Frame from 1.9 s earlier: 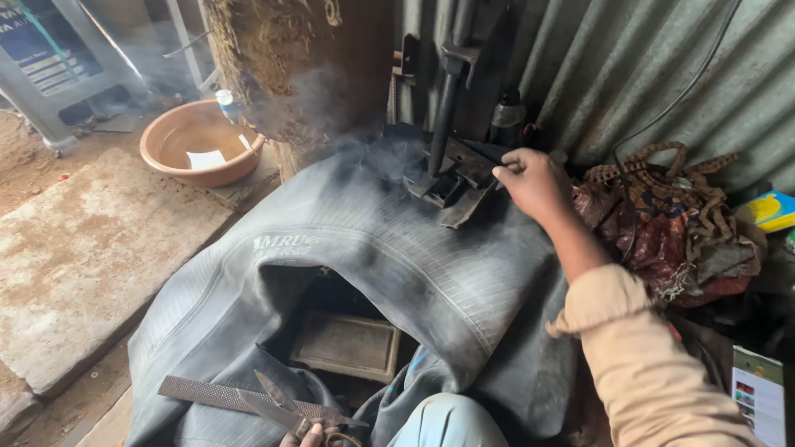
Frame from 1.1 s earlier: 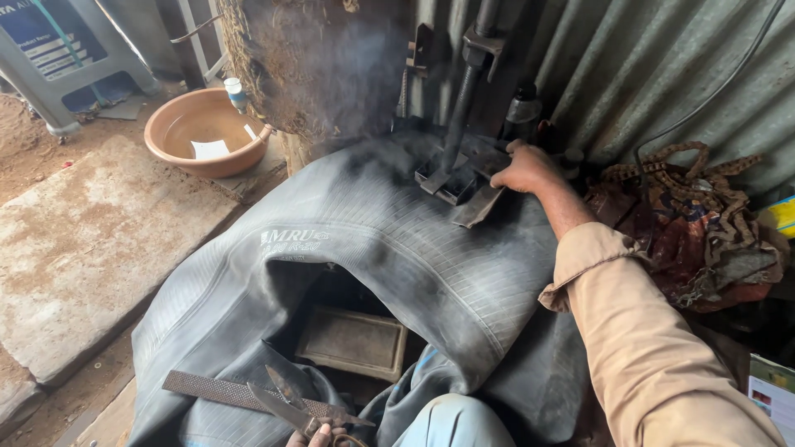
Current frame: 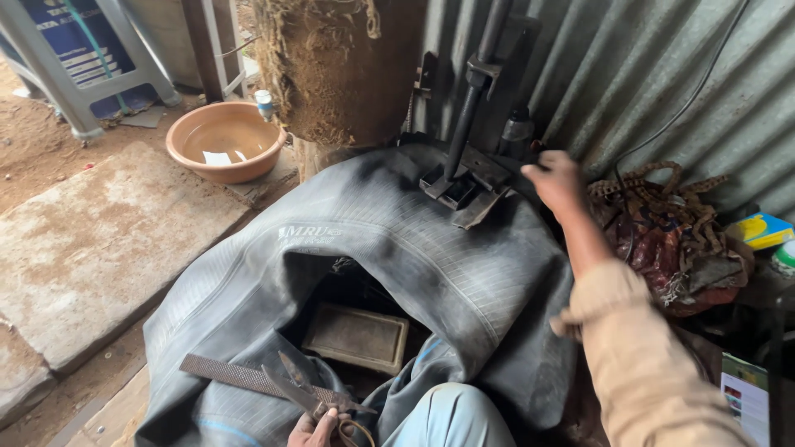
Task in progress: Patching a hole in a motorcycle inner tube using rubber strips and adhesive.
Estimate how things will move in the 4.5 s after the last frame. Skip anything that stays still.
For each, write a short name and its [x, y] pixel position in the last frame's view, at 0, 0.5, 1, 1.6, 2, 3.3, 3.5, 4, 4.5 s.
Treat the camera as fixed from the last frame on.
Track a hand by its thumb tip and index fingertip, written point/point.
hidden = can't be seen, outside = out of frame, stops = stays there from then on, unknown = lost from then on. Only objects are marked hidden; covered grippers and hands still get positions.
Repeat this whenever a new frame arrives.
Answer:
large brass-handled scissors: [319, 409] [349, 413] outside outside outside outside outside stops
large grey rubber inner tube: [373, 236] [373, 236] [373, 236] [373, 236] [373, 236] [373, 236] [373, 236] [373, 236] [401, 266]
left hand: [330, 410]/[332, 407] [355, 428]/[361, 420] outside outside outside outside outside outside/[247, 431] [270, 441]/[280, 426]
right hand: [525, 168]/[543, 155] [418, 337]/[411, 330] [363, 396]/[355, 392] [383, 362]/[377, 360] [360, 413]/[353, 409] [346, 422]/[345, 416] [335, 425]/[334, 420] [285, 402]/[285, 400] [289, 395]/[290, 395]

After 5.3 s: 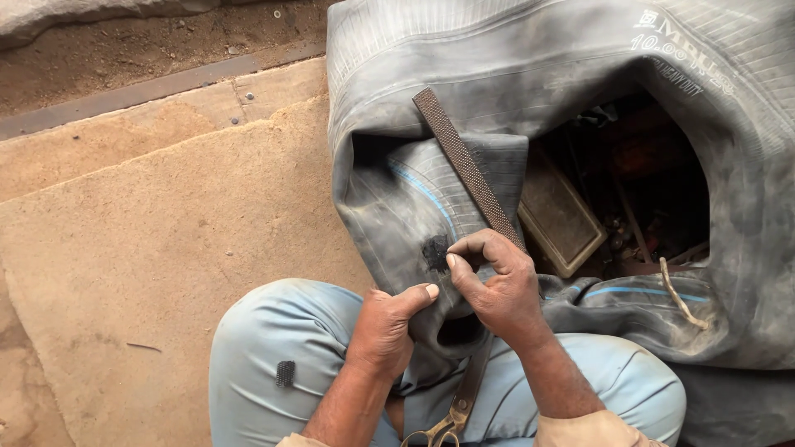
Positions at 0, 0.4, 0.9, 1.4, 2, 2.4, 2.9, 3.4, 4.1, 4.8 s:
grimy plastic toolbox with hinged lid: [559, 217] [559, 217] [559, 217] [559, 217] [559, 217] [536, 204] [576, 201] [580, 190] stops
large grey rubber inner tube: [559, 180] [554, 181] [554, 181] [551, 179] [588, 182] [639, 193] [628, 201] [613, 201] [595, 194] [595, 192]
left hand: [431, 289]/[434, 263] [429, 290]/[433, 269] [431, 293]/[437, 281] [426, 292]/[430, 267] [430, 282]/[435, 281] [417, 274]/[419, 264] [405, 271]/[408, 269] [397, 272]/[401, 267] [385, 271]/[390, 270] [386, 271]/[392, 268]
right hand: [451, 259]/[453, 254] [444, 261]/[447, 256] [441, 265]/[444, 256] [456, 266]/[443, 251] [588, 209]/[581, 193] [526, 249]/[564, 185] [614, 184]/[652, 167] [536, 212]/[543, 204] [525, 209]/[524, 204] [499, 227]/[508, 230]

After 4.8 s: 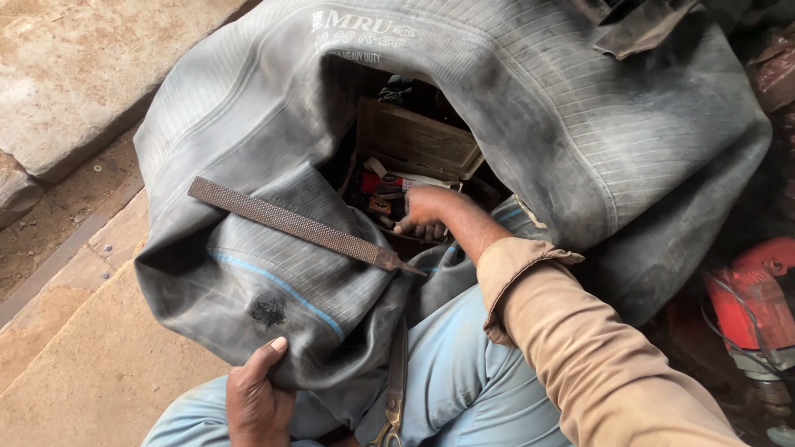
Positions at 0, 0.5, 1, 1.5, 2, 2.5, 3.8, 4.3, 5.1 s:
large grey rubber inner tube: [441, 161] [441, 163] [430, 163] [428, 165] [429, 166] [423, 165] stops
red and white adhesive tube: [383, 185] [394, 183] [390, 185] [384, 205] stops
left hand: [275, 343]/[285, 335] [275, 344]/[286, 335] [277, 341]/[286, 329] [275, 342]/[283, 331] [267, 345]/[263, 319] [411, 284]/[411, 247] [408, 276]/[396, 249] [412, 272]/[402, 254] [317, 341]/[286, 315]
right hand: [398, 231]/[413, 226] [431, 210]/[407, 193] [426, 186]/[415, 177] [441, 181]/[426, 174] [409, 223]/[424, 205] [407, 200]/[420, 186] [401, 236]/[404, 232] [402, 229]/[406, 226] [394, 166]/[377, 155]

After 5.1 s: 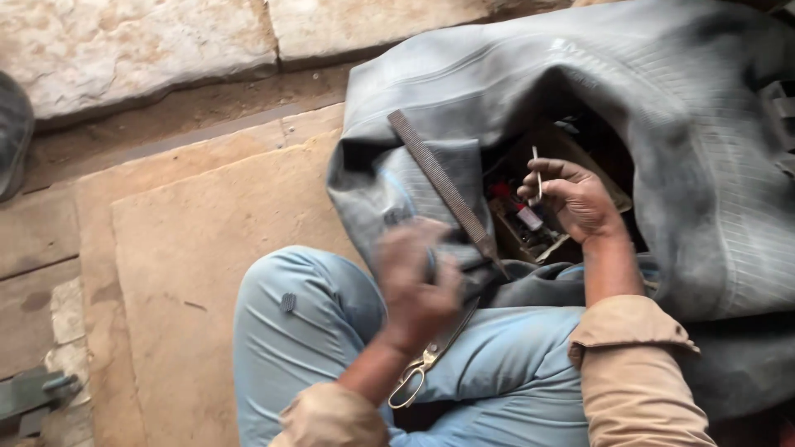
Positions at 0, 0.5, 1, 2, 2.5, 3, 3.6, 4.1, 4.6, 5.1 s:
thin metal pick with bent end: [537, 174] [467, 210] [460, 218] [459, 220] [454, 223] [452, 224] [452, 223] [450, 227] [452, 223] [453, 220]
large grey rubber inner tube: [565, 168] [546, 182] [551, 184] [542, 176] stops
left hand: [445, 259]/[440, 227] [392, 251]/[400, 247] [399, 258]/[410, 255] [406, 259]/[415, 254] [406, 259]/[413, 255] [404, 259]/[413, 251] [404, 259]/[411, 251] [405, 261]/[412, 258] [403, 259]/[411, 253] [402, 259]/[410, 251]
right hand: [543, 183]/[533, 169] [469, 204]/[459, 204] [440, 227]/[436, 219] [437, 228]/[431, 222] [432, 231]/[426, 227] [430, 231]/[425, 227] [429, 231]/[425, 226] [426, 233]/[421, 229] [429, 231]/[425, 227] [431, 227]/[427, 223]

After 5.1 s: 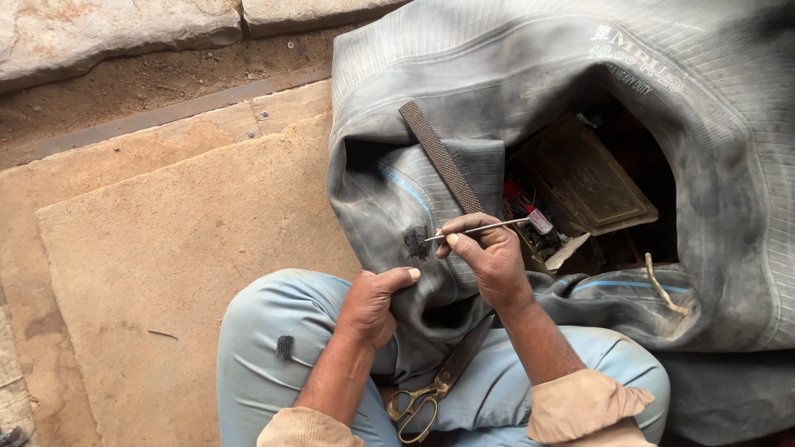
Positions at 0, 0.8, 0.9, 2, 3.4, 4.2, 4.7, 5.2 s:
large brass-handled scissors: [441, 382] [441, 382] [441, 382] [441, 382] [441, 382] [441, 382] [441, 382] [438, 351]
thin metal pick with bent end: [477, 230] [475, 230] [471, 232] [471, 232] [469, 229] [560, 222] [594, 236] [585, 239]
large grey rubber inner tube: [559, 174] [559, 175] [560, 174] [560, 175] [589, 183] [605, 195] [578, 207] [578, 207]
left hand: [414, 271]/[420, 260] [413, 270]/[421, 263] [412, 271]/[419, 266] [413, 271]/[420, 266] [411, 270]/[421, 263] [400, 257]/[409, 254] [442, 355]/[423, 340] [425, 366]/[417, 341]
right hand: [450, 237]/[445, 232] [448, 238]/[443, 232] [445, 237]/[440, 232] [445, 238]/[440, 233] [444, 238]/[439, 232] [547, 216]/[533, 212] [577, 221]/[559, 213] [563, 209]/[546, 207]

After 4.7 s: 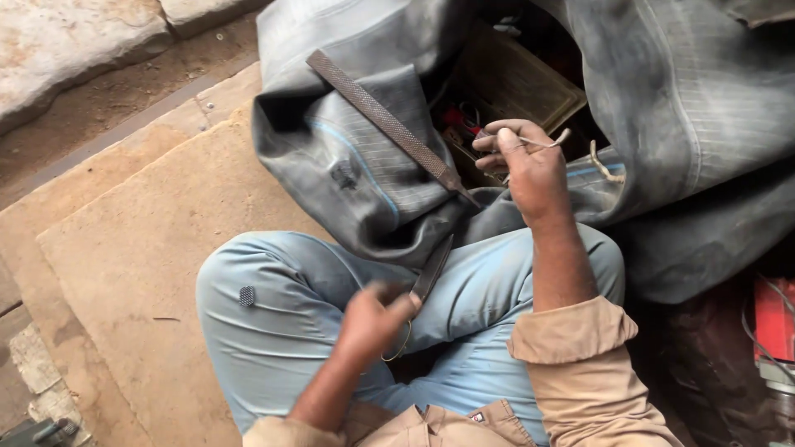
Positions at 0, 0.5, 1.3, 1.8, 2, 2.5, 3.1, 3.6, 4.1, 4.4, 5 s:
large brass-handled scissors: [420, 292] [409, 291] [378, 266] [385, 268] [386, 266] [379, 272] [100, 335] [194, 348] [184, 386] stops
thin metal pick with bent end: [527, 140] [517, 145] [457, 194] [432, 209] [440, 200] [432, 205] [481, 169] [426, 244] [377, 288] [439, 269] [413, 290]
left hand: [414, 293]/[400, 286] [407, 309]/[397, 289] [379, 290]/[388, 269] [396, 291]/[391, 272] [395, 289]/[389, 279] [401, 293]/[394, 279] [152, 328]/[146, 324] [219, 355]/[193, 360] [222, 320]/[211, 308] [263, 309]/[244, 291] [301, 302]/[296, 297]
right hand: [504, 129]/[489, 128] [486, 120]/[477, 126] [426, 188]/[407, 200] [389, 230]/[385, 227] [395, 213]/[394, 222] [404, 205]/[390, 214] [454, 153]/[431, 156] [382, 223]/[378, 212] [332, 280]/[329, 267] [403, 269]/[402, 255] [373, 300]/[367, 284]

